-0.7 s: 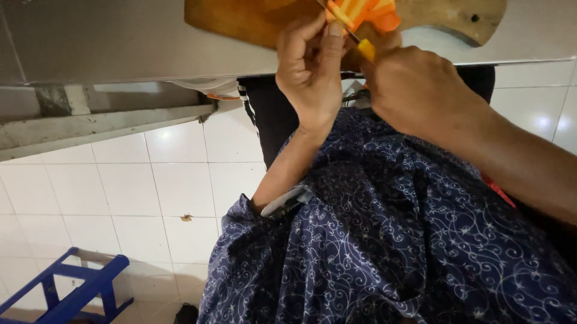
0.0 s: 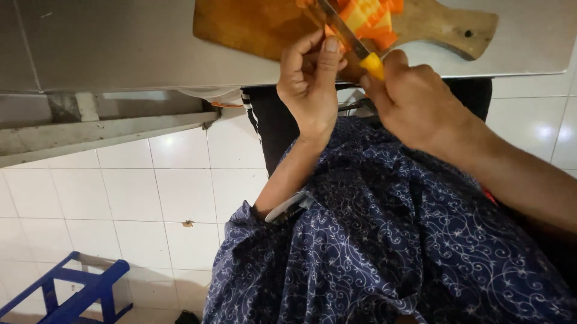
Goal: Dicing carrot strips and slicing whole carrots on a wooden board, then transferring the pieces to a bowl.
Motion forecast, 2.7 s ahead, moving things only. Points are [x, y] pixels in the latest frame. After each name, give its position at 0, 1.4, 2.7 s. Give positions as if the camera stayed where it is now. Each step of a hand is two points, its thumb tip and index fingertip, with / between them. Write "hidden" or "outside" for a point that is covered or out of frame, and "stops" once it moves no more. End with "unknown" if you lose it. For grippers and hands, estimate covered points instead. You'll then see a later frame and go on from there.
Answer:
yellow-handled knife: [358, 48] [365, 53] [394, 22]
carrot piece: [335, 38] [338, 32] [309, 34]
left hand: [331, 47]/[321, 35] [337, 50]/[326, 40] [305, 28]/outside
right hand: [363, 80]/[381, 77] [372, 89]/[378, 94] [391, 67]/[401, 62]

